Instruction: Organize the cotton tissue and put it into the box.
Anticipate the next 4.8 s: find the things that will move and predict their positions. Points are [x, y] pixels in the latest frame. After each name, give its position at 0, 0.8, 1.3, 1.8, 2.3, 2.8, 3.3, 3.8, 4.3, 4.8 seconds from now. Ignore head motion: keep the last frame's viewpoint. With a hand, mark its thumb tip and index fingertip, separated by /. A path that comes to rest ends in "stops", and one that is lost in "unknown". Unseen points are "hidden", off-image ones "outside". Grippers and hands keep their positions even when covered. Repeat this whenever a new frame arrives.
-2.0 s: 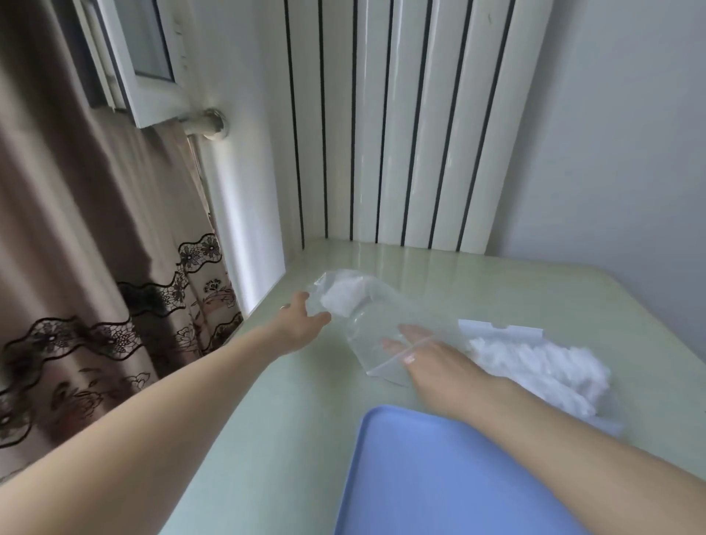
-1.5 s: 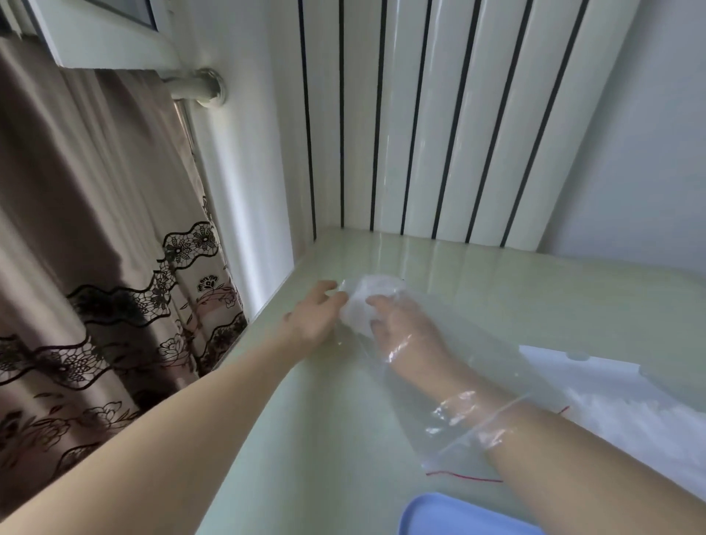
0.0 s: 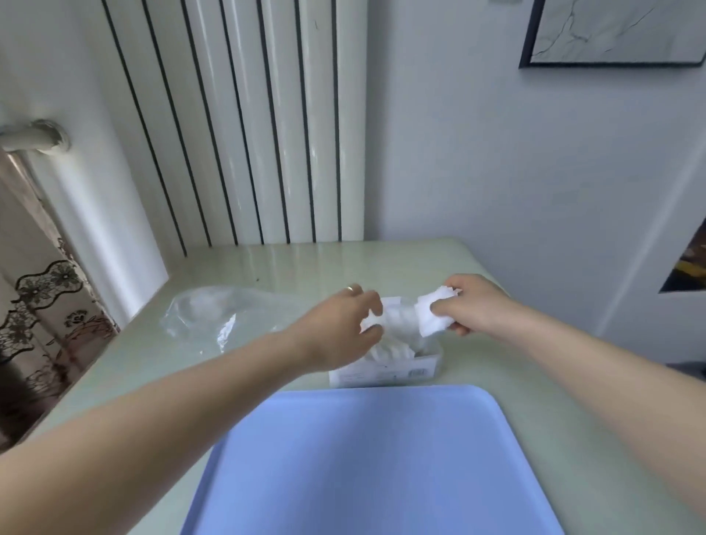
clear plastic zip bag: [229, 320] [229, 320] [229, 320] [229, 320] [256, 340] [239, 335] [283, 348] [280, 348] [254, 347] [198, 345]
small wad of white cotton tissues: [435, 311] [401, 329] [407, 333] hidden hidden hidden hidden hidden hidden hidden
bunch of white cotton tissues: [207, 303] [207, 303] [207, 303] [207, 303] [207, 303] [207, 303] [222, 301] [218, 312] [299, 333] [362, 314]
left hand: [379, 325]/[379, 316] [363, 336]/[337, 328] [367, 337]/[340, 319] [363, 342]/[341, 334] [266, 272]/[266, 270] [181, 307]/[160, 284] [199, 312]/[206, 315] [199, 304]/[202, 315] [171, 316]/[154, 289] [267, 328]/[282, 314]
right hand: [442, 311]/[442, 309] [414, 341]/[410, 337] [416, 341]/[422, 338] [416, 340]/[413, 336] [333, 337]/[308, 341] [277, 354]/[245, 342] [224, 311]/[215, 283] [223, 319]/[220, 294] [306, 339]/[291, 348] [364, 318]/[352, 312]

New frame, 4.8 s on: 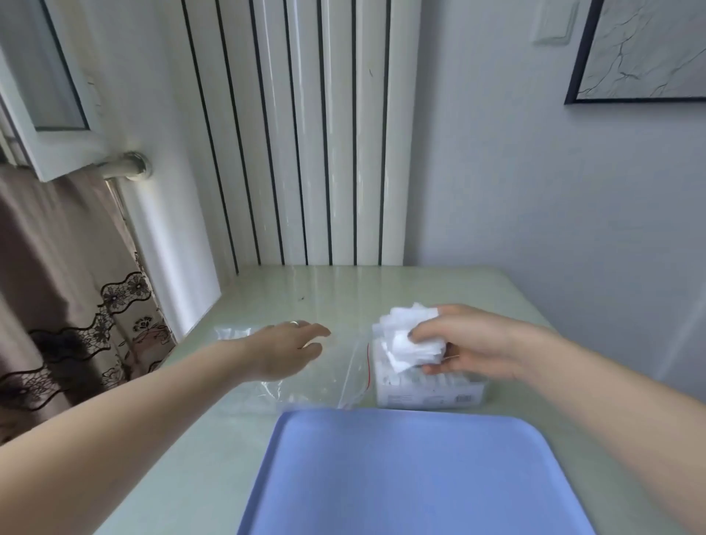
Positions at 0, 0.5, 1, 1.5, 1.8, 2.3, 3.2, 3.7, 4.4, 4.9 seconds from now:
bunch of white cotton tissues: [410, 336] [414, 331] [411, 321] [408, 327] [418, 331] [429, 317] [425, 321] [492, 323] [461, 350] [449, 354]
left hand: [318, 343]/[330, 332] [428, 358]/[408, 308] [401, 342]/[398, 310] [380, 327]/[397, 311] [394, 320]/[398, 317] [382, 322]/[394, 320] [421, 322]/[412, 307] [455, 361]/[454, 330] [454, 392]/[452, 379] [452, 392]/[449, 379]
right hand: [412, 341]/[399, 334] [419, 318]/[391, 324] [427, 313]/[404, 307] [425, 328]/[409, 323] [423, 334]/[404, 323] [439, 315]/[424, 297] [435, 307]/[416, 316] [488, 316]/[501, 314] [467, 353]/[467, 341] [459, 368]/[453, 346]

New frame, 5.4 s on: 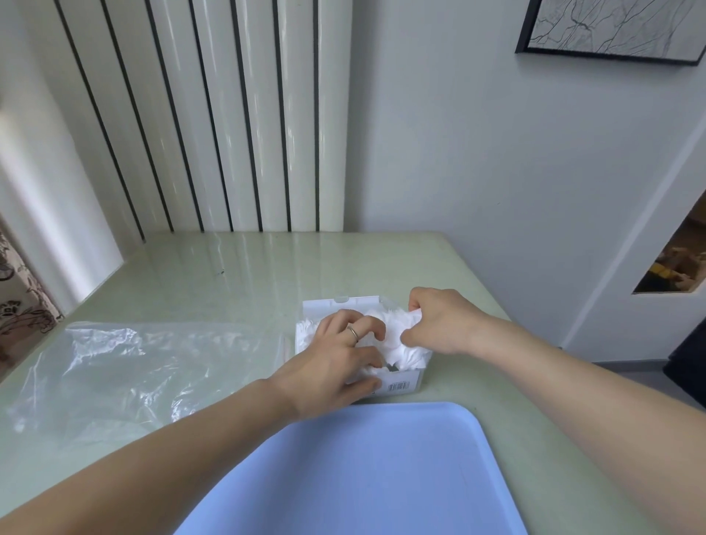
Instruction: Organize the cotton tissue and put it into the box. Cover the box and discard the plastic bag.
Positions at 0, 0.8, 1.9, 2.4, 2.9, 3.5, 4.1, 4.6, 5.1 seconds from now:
bunch of white cotton tissues: [404, 335] [403, 337] [385, 334] hidden hidden hidden hidden hidden hidden
left hand: [381, 377]/[380, 368] [378, 377]/[378, 373] [376, 380]/[388, 363] [367, 371]/[362, 319] [369, 362]/[367, 319] [345, 296]/[325, 282] [287, 268]/[299, 285] [359, 363]/[330, 312] [338, 372]/[331, 322]
right hand: [410, 336]/[412, 315] [407, 336]/[408, 318] [399, 343]/[397, 345] [385, 359]/[387, 332] [388, 320]/[385, 293] [393, 311]/[393, 289] [404, 303]/[400, 281] [416, 300]/[399, 310] [399, 334]/[410, 317]

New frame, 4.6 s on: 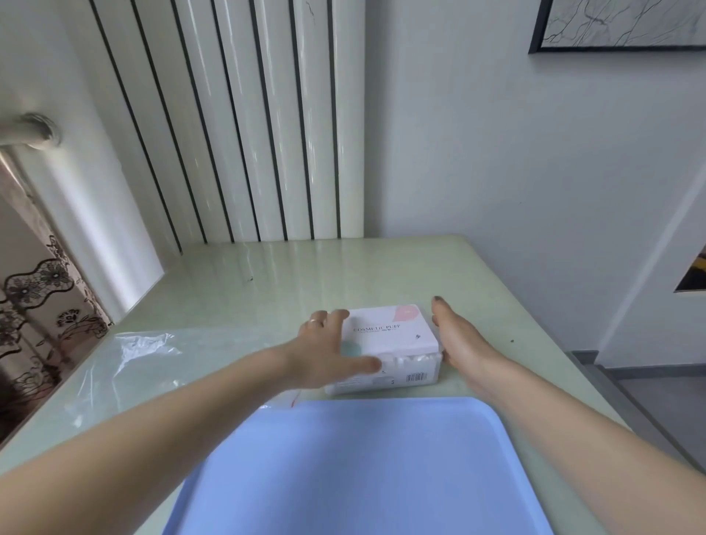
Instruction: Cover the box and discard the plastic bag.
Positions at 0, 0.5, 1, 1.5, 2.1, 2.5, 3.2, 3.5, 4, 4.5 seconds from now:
clear plastic zip bag: [176, 362] [176, 362] [176, 362] [176, 362] [176, 362] [117, 385] [705, 423] outside outside outside
white lidded tissue box: [384, 349] [379, 350] [379, 349] [379, 352] [372, 352] [377, 356] [405, 367] [405, 367] [405, 367] hidden
left hand: [378, 358]/[351, 312] [360, 368]/[352, 321] [349, 376]/[333, 342] [355, 366]/[370, 327] [336, 358]/[332, 298] [244, 375]/[231, 351] [648, 327]/[613, 316] outside outside outside
right hand: [432, 298]/[417, 309] [417, 332]/[428, 316] [421, 336]/[431, 311] [404, 310]/[410, 292] [386, 314]/[394, 309] [330, 312]/[336, 299] outside/[649, 269] outside outside outside

